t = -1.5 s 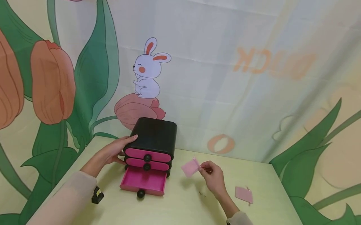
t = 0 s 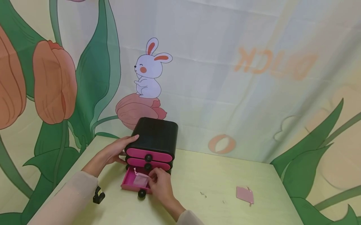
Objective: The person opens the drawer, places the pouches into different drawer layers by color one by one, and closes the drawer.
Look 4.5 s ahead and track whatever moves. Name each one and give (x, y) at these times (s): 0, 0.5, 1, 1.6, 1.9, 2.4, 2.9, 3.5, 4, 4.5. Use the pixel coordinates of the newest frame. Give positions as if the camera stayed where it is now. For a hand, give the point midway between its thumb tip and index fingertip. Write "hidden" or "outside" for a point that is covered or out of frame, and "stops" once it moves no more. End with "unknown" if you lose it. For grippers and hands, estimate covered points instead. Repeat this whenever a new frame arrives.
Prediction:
small pink drawstring pouch: (244, 194) (244, 194) (244, 194) (244, 194) (245, 194) (228, 188) (193, 177) (160, 179) (156, 183) (155, 182)
right hand: (152, 172) (162, 171) (209, 172) (246, 188) (247, 193) (234, 184) (201, 171) (170, 171) (164, 175) (161, 172)

